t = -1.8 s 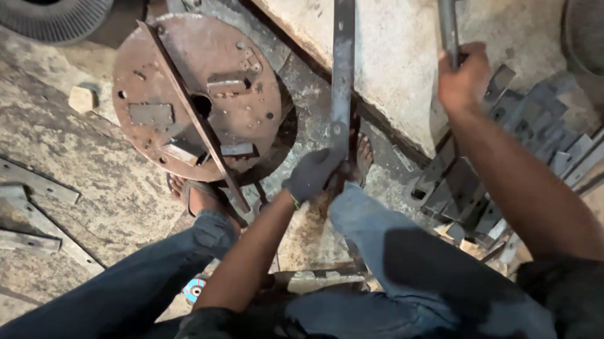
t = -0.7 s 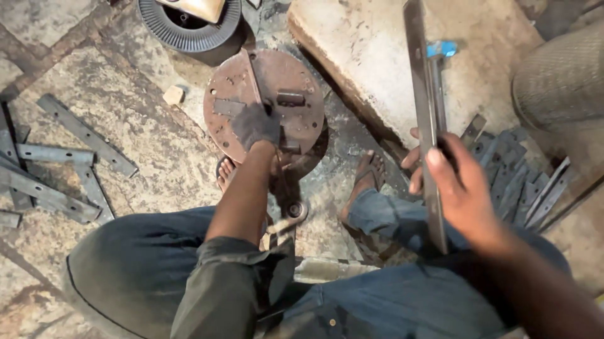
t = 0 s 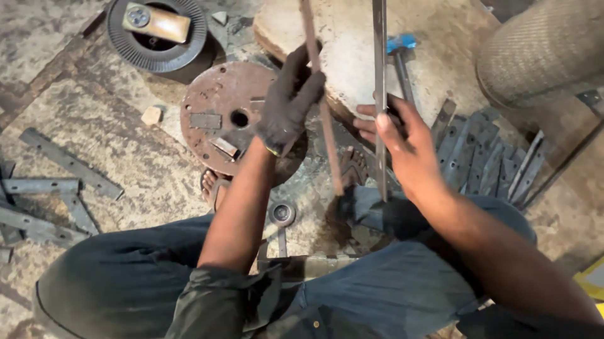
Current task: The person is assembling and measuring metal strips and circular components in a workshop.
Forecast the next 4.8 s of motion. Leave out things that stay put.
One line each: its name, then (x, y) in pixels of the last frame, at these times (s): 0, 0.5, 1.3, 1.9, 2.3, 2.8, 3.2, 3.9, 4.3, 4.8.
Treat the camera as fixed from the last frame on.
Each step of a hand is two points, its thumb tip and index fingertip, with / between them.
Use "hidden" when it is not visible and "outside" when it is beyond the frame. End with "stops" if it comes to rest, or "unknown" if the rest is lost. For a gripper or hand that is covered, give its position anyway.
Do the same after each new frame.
grey flat metal strip with holes: (380, 89) (382, 90) (379, 107) (379, 106) stops
rusty brown straight bar: (319, 85) (371, 95) (367, 117) stops
left hand: (321, 75)/(314, 63) (373, 94)/(362, 46) (370, 92)/(364, 50) stops
right hand: (381, 117)/(375, 99) (376, 125)/(376, 104) (375, 129)/(376, 110) stops

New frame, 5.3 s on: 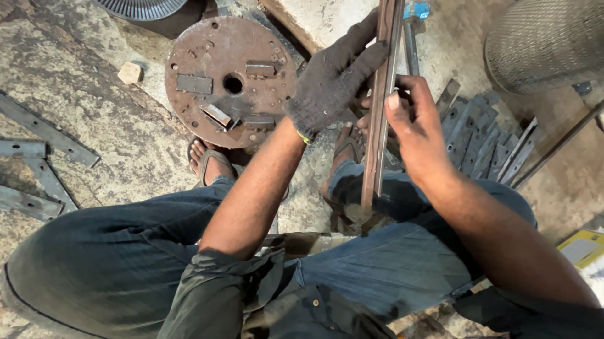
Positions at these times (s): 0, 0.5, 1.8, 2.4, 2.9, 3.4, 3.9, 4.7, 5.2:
grey flat metal strip with holes: (391, 73) (391, 74) (391, 79) (392, 79) (393, 82) (389, 82) (384, 80) (366, 93) (354, 77)
rusty brown straight bar: (379, 85) (379, 85) (380, 90) (380, 89) (379, 91) (374, 91) (330, 78) (231, 74) (259, 52)
left hand: (380, 54)/(376, 12) (381, 54)/(375, 11) (385, 55)/(378, 11) (381, 57)/(377, 18) (383, 51)/(381, 14) (384, 50)/(378, 14) (334, 49)/(330, 23) (228, 79)/(204, 65) (349, 102)/(347, 118)
right hand: (391, 99)/(385, 86) (397, 99)/(388, 91) (397, 101)/(387, 94) (397, 99)/(388, 92) (398, 100)/(391, 94) (393, 102)/(387, 94) (381, 93)/(381, 89) (358, 92)/(371, 94) (387, 70)/(405, 58)

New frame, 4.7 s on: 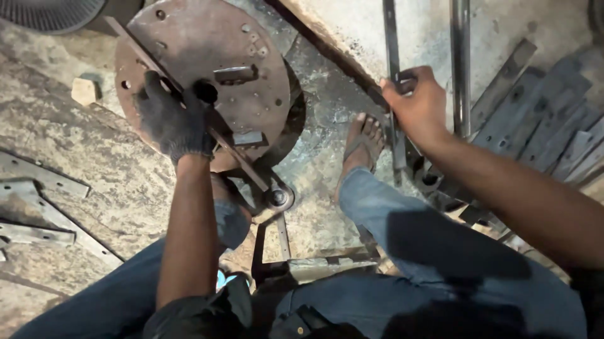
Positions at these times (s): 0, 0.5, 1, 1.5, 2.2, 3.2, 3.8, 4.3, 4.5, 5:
grey flat metal strip with holes: (394, 80) (377, 51) (389, 26) (388, 40) (389, 39) (372, 43) (387, 39) (377, 38) (372, 57) (374, 66)
blue-headed hammer: (461, 47) (461, 47) (476, 29) (426, 47) (525, 47) (432, 57) (485, 42) (466, 40) (436, 36) (442, 41)
left hand: (197, 90)/(161, 77) (368, 97)/(367, 112) (374, 64)/(359, 87) (373, 65)/(362, 89) (363, 79)/(350, 103) (364, 62)/(342, 85) (363, 77)/(347, 106) (353, 86)/(333, 109) (351, 99)/(334, 125) (345, 120)/(332, 149)
right hand: (380, 83)/(401, 79) (429, 42)/(463, 26) (458, 69)/(453, 90) (433, 85)/(438, 93) (475, 94)/(469, 117) (431, 98)/(439, 112) (466, 80)/(456, 103) (450, 78)/(449, 88) (433, 79)/(438, 104) (438, 85)/(440, 110)

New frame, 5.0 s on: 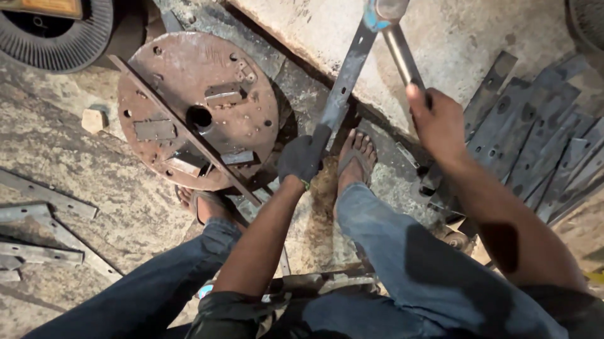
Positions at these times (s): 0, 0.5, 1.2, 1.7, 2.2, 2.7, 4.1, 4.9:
grey flat metal strip with holes: (347, 77) (352, 90) (380, 91) (335, 216) (340, 182) (365, 178) (367, 213) (364, 216)
rusty brown straight bar: (185, 130) (185, 130) (178, 135) (190, 120) (281, 207) (318, 277) (330, 297) (322, 296)
blue-headed hammer: (401, 52) (429, 20) stops
left hand: (325, 132)/(317, 159) (332, 150)/(339, 166) (186, 110)/(172, 122) (193, 104)/(178, 110) (257, 150)/(266, 97) (321, 228)/(305, 130) (326, 229)/(325, 147) (326, 230)/(326, 144)
right hand: (408, 91)/(415, 113) (427, 71)/(453, 53) (376, 113)/(366, 96) (364, 293)/(327, 220) (342, 227)/(337, 181) (360, 234)/(346, 179) (361, 272)/(346, 196) (356, 274)/(342, 203)

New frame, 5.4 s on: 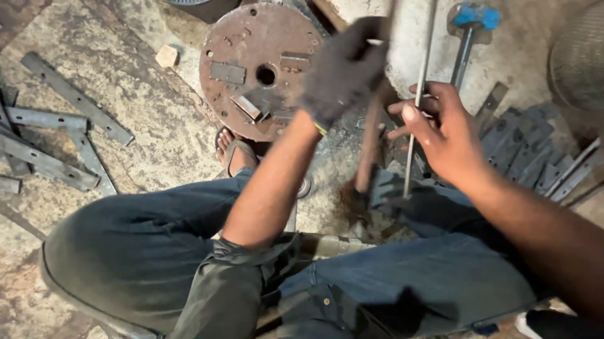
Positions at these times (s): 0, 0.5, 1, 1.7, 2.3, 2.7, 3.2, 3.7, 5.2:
grey flat metal strip with holes: (421, 85) (403, 78) (400, 64) (405, 60) (394, 74) (402, 75) (402, 76) (396, 90) (401, 59)
rusty brown straight bar: (379, 85) (251, 76) stops
blue-headed hammer: (463, 55) (463, 55) (463, 55) (471, 58) (443, 56) (448, 62) (454, 60) (450, 62) (452, 43)
left hand: (389, 46)/(392, 27) (257, 62)/(249, 74) (390, 106)/(371, 108) (399, 78)/(389, 107) (391, 92)/(376, 110) (390, 97)/(374, 119) (381, 108)/(364, 126) (375, 117)/(358, 132) (381, 94)/(364, 114)
right hand: (409, 109)/(412, 91) (395, 86)/(405, 87) (410, 83)/(415, 80) (464, 80)/(456, 94) (435, 92)/(437, 108) (434, 92)/(430, 111) (438, 90)/(437, 111) (438, 90)/(438, 112) (439, 77)/(435, 103)

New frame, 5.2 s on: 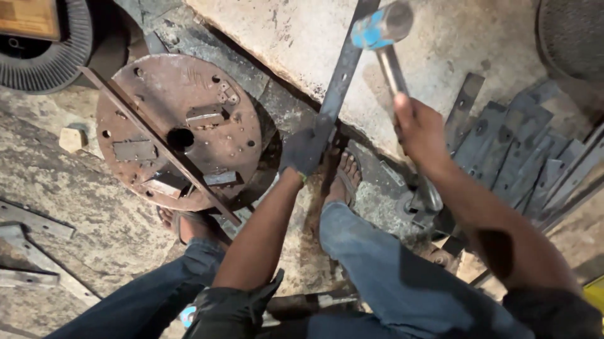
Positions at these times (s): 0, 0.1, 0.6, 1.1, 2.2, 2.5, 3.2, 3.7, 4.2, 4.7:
grey flat metal strip with holes: (346, 66) (348, 63) (339, 81) (334, 124) (356, 280) (316, 244) (298, 255) (302, 252) (290, 278) (288, 282)
rusty brown straight bar: (161, 146) (161, 146) (161, 146) (161, 146) (153, 151) (162, 153) (206, 235) outside outside (260, 322)
blue-headed hammer: (392, 71) (412, 62) (388, 44) (408, 62) stops
left hand: (328, 123)/(318, 141) (328, 126)/(317, 146) (322, 151)/(324, 167) (336, 194)/(343, 208) (138, 130)/(141, 144) (164, 134)/(158, 142) (142, 215)/(205, 189) (250, 280)/(274, 231) (260, 283)/(282, 248) (264, 258)/(278, 210)
right hand: (390, 100)/(395, 128) (410, 92)/(404, 122) (390, 78)/(402, 97) (398, 83)/(415, 70) (313, 319)/(326, 272) (304, 290)/(313, 244) (300, 290)/(302, 238) (296, 289)/(303, 234) (287, 319)/(299, 248) (284, 329)/(304, 240)

